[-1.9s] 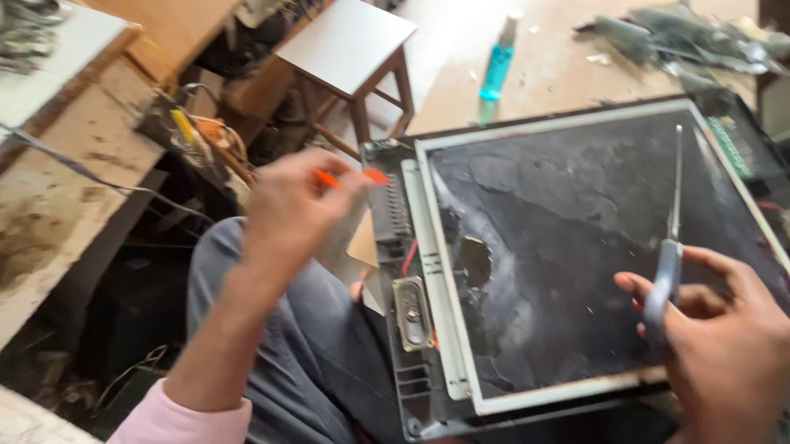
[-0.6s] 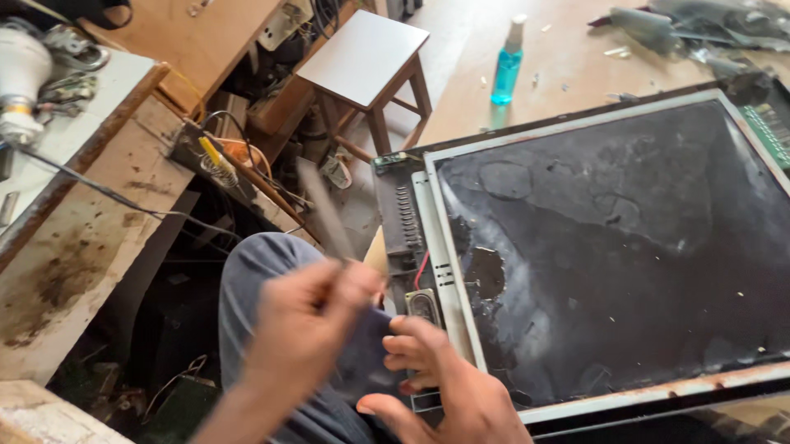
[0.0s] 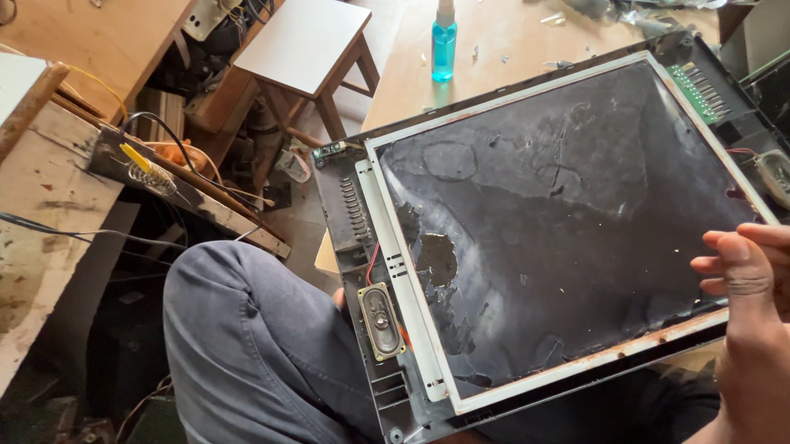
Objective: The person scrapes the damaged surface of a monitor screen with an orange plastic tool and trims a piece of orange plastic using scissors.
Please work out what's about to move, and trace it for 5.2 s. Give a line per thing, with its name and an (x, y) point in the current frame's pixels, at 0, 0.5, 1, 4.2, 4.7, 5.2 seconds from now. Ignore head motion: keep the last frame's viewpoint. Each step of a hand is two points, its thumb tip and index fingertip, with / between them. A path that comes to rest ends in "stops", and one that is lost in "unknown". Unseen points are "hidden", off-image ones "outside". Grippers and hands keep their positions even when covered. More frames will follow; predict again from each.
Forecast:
orange plastic scraper piece: hidden (84, 185) (445, 233) (437, 272) (434, 264) (426, 265)
opened monitor with damaged screen: (562, 224) (562, 224) (562, 224) hidden (573, 197) (568, 198)
left hand: (35, 212)/(36, 209) (203, 238)/(210, 200) (377, 186)/(369, 130) unknown
right hand: (739, 237)/(734, 235) (557, 255)/(576, 224) (449, 245)/(446, 222) (445, 260)/(451, 252) (441, 247)/(449, 243) (433, 250)/(439, 246)

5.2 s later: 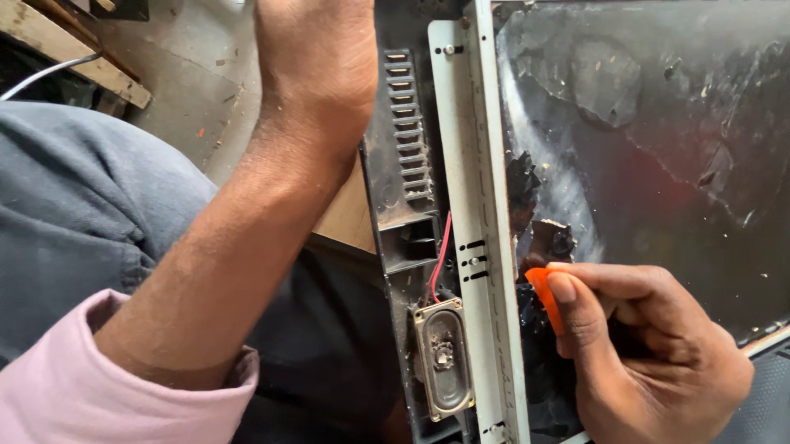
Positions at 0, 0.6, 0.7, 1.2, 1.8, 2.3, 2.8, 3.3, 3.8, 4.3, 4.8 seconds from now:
orange plastic scraper piece: (544, 294) (550, 298) (551, 297) (552, 298) (562, 288) (543, 291) (548, 298) (544, 291) (548, 299) (564, 299) (543, 289)
opened monitor with damaged screen: (689, 202) (704, 206) (706, 206) (705, 210) (709, 209) (724, 215) stops
left hand: outside outside/(389, 3) outside/(390, 5) outside/(390, 5) outside/(392, 8) outside/(388, 17) outside/(409, 1) outside/(395, 19) outside/(397, 28) outside/(400, 19) outside/(400, 15)
right hand: (569, 277)/(573, 268) (573, 283)/(578, 270) (576, 280)/(581, 271) (573, 282)/(580, 271) (590, 270)/(592, 264) (567, 278)/(573, 270) (570, 284)/(577, 272) (572, 275)/(569, 268) (569, 283)/(574, 275) (592, 283)/(596, 278) (564, 271)/(566, 266)

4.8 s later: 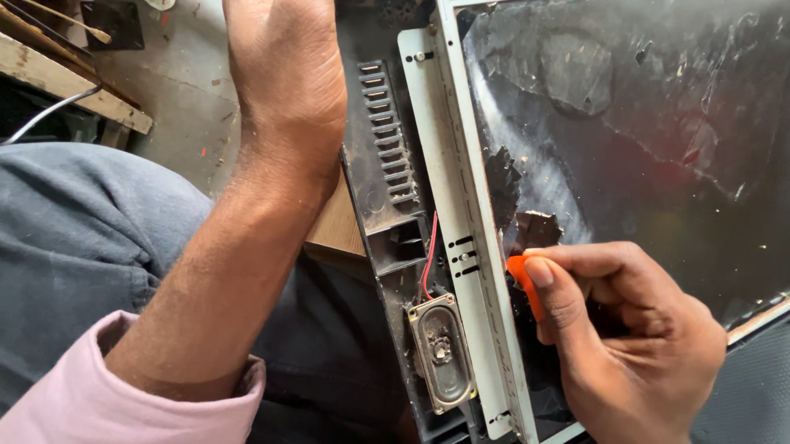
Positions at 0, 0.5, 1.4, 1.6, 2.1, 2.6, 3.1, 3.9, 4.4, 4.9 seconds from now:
orange plastic scraper piece: (523, 281) (533, 293) (529, 291) (520, 282) (537, 297) (519, 278) (527, 293) (529, 294) (523, 288) (527, 296)
left hand: outside/(352, 29) outside/(348, 42) outside/(350, 34) outside/(350, 29) outside/(335, 27) outside/(344, 7) outside/(335, 19) outside/(345, 35) outside/(327, 18) outside/(339, 24)
right hand: (542, 262)/(544, 256) (553, 277)/(556, 267) (548, 273)/(548, 266) (538, 263)/(539, 262) (560, 281)/(560, 274) (536, 259)/(533, 257) (544, 275)/(540, 272) (548, 280)/(547, 275) (544, 269)/(539, 263) (543, 283)/(541, 278)

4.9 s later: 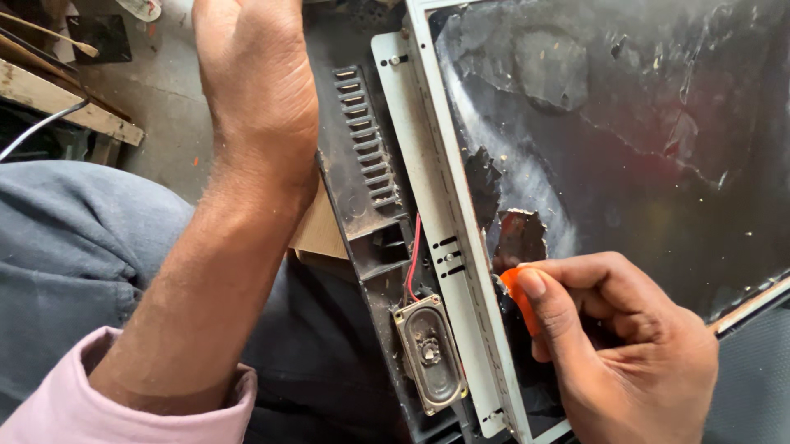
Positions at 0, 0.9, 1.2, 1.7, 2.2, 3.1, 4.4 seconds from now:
orange plastic scraper piece: (520, 294) (512, 305) (631, 281) (573, 282) (530, 296) (522, 291) (516, 291)
left hand: outside/(319, 24) outside/(325, 34) outside/(324, 43) outside outside/(340, 48) outside/(344, 32) outside/(350, 10)
right hand: (535, 280)/(533, 275) (531, 288)/(528, 284) (669, 250)/(670, 261) (582, 290)/(597, 263) (551, 296)/(558, 276) (540, 284)/(548, 269) (533, 288)/(535, 278)

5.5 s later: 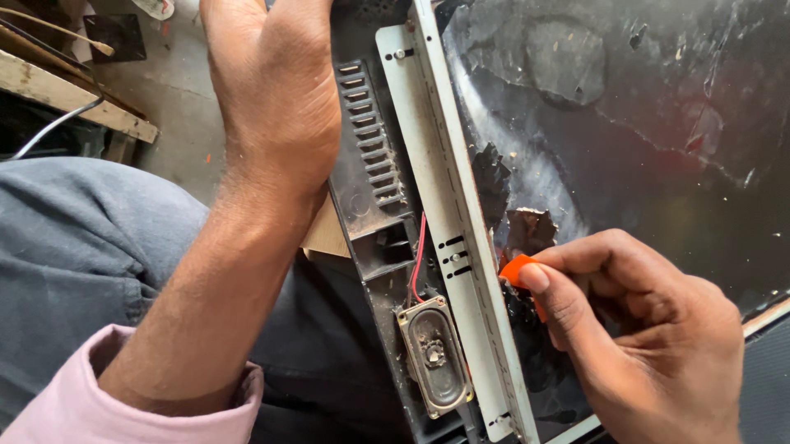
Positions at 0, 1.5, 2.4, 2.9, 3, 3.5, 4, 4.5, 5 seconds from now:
orange plastic scraper piece: (520, 276) (511, 276) (534, 296) (507, 272) (513, 278) (512, 280) (527, 299) (520, 309) (494, 299)
left hand: outside/(338, 49) outside/(333, 67) outside/(329, 63) outside/(317, 48) outside/(319, 49) outside/(318, 51) outside/(308, 34) outside outside
right hand: (542, 276)/(536, 269) (531, 288)/(530, 279) (546, 303)/(546, 297) (531, 297)/(530, 287) (530, 298)/(531, 289) (535, 292)/(533, 271) (543, 306)/(538, 283) (538, 309)/(534, 302) (513, 299)/(512, 302)

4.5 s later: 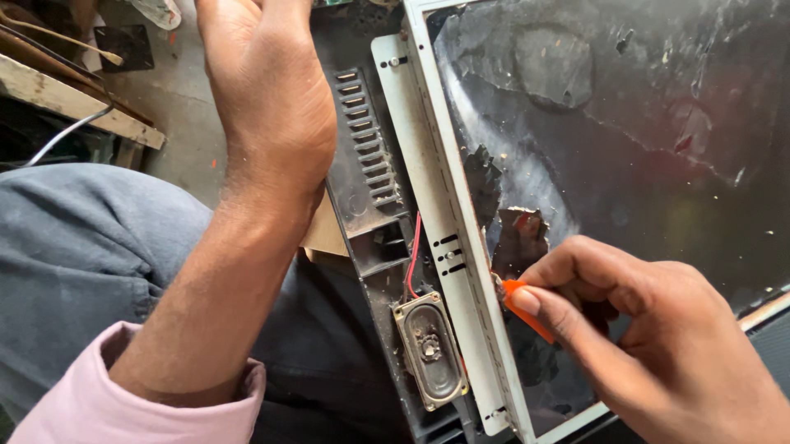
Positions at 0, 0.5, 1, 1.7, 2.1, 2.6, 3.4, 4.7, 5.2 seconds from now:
orange plastic scraper piece: (521, 305) (495, 294) (728, 271) (731, 290) (710, 284) (698, 278) (694, 269) (534, 278) (527, 283)
opened monitor with damaged screen: (663, 195) (666, 196) (637, 208) (637, 208) (637, 208) (631, 189) (617, 183) (628, 192) (622, 187)
left hand: outside outside (520, 332)/(535, 312) (480, 237)/(515, 206) outside outside outside outside outside
right hand: (538, 304)/(535, 297) (513, 294)/(513, 297) (747, 269)/(748, 279) (755, 285)/(754, 294) (732, 283)/(730, 290) (725, 273)/(727, 279) (717, 271)/(721, 275) (558, 277)/(560, 254) (545, 282)/(548, 263)

